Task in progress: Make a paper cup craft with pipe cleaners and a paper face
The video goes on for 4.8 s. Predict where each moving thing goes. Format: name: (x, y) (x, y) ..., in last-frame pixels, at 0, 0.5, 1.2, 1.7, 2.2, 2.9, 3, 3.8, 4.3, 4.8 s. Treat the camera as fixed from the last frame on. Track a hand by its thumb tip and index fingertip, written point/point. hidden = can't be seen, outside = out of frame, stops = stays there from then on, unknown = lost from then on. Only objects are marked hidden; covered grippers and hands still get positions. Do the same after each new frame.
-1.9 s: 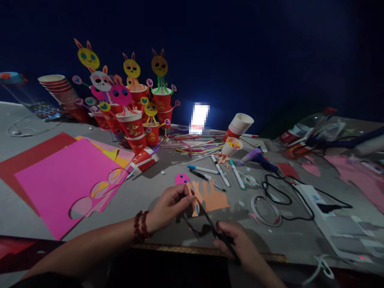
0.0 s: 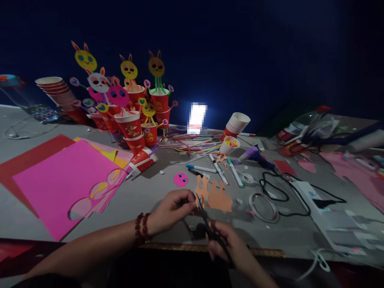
black scissors: (212, 229) (206, 224) (207, 224) (207, 223) (206, 224) (205, 223) (205, 223) (205, 230) stops
orange paper sheet with cutouts: (211, 197) (208, 194) (209, 194) (208, 193) (207, 190) (203, 188) (205, 189) (196, 193) (201, 193) (200, 190)
left hand: (200, 204)/(192, 211) (198, 202)/(190, 209) (198, 202)/(190, 208) (198, 201)/(190, 208) (197, 201)/(191, 208) (197, 201)/(191, 208) (196, 200)/(190, 207) (191, 190)/(185, 193) (188, 189)/(185, 193) (189, 187)/(185, 191)
right hand: (206, 241)/(209, 242) (201, 235)/(205, 239) (202, 233)/(206, 239) (204, 233)/(207, 238) (201, 233)/(206, 237) (200, 231)/(205, 236) (200, 231)/(205, 236) (194, 242)/(211, 242) (201, 244)/(205, 242) (207, 242)/(208, 241)

